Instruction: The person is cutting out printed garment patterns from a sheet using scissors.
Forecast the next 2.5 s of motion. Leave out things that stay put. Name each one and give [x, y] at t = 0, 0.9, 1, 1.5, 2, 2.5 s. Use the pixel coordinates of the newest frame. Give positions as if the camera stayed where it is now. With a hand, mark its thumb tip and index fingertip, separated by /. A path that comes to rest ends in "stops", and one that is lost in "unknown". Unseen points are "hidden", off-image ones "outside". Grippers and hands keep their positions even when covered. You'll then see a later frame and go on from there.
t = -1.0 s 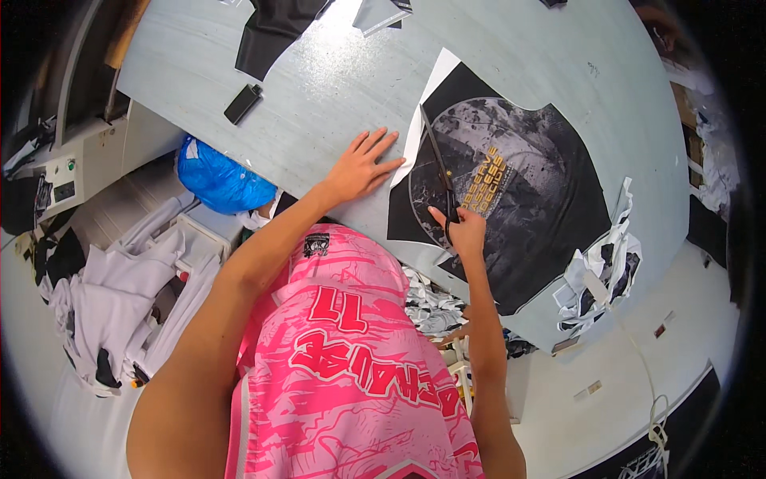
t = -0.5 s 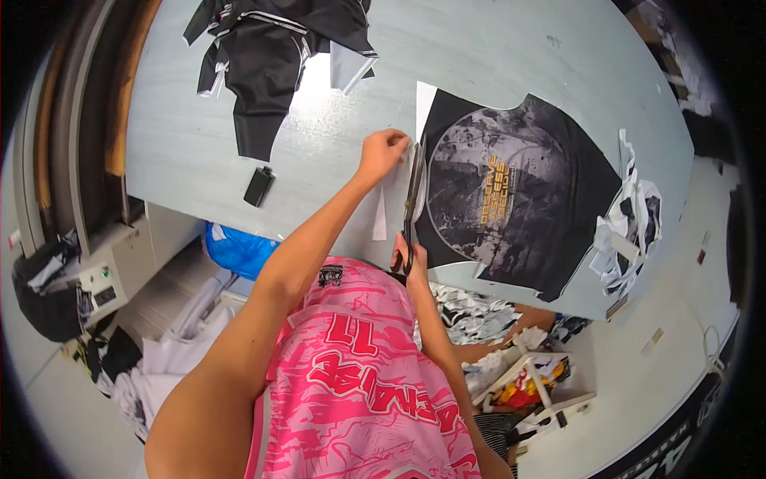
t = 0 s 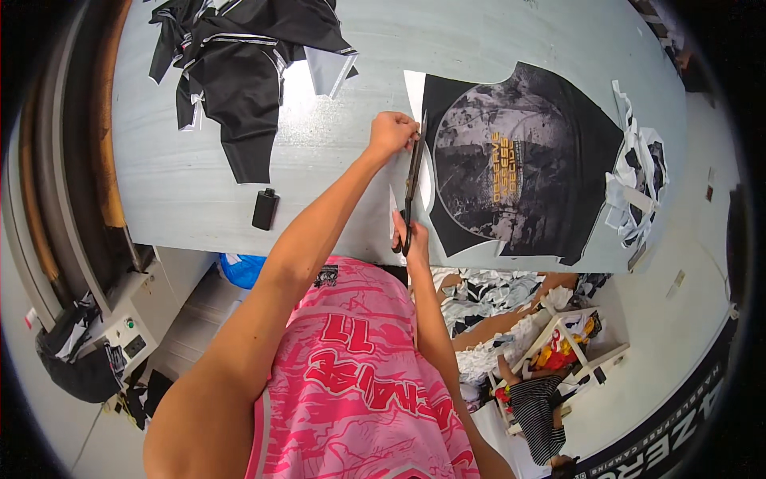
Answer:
black scissors: [412, 186] [416, 173] [417, 169] [419, 148] [409, 177] [444, 237]
white fabric offcut strip: [416, 134] [415, 132] [416, 132] [413, 130] [392, 184] [400, 212]
left hand: [417, 125]/[417, 130] [417, 127]/[417, 132] [416, 128]/[416, 133] [413, 127]/[414, 135] [381, 188]/[377, 176] [370, 231]/[387, 222]
right hand: [394, 213]/[396, 231] [396, 197]/[402, 216] [397, 191]/[404, 211] [399, 172]/[407, 192] [394, 200]/[406, 217] [426, 251]/[424, 270]

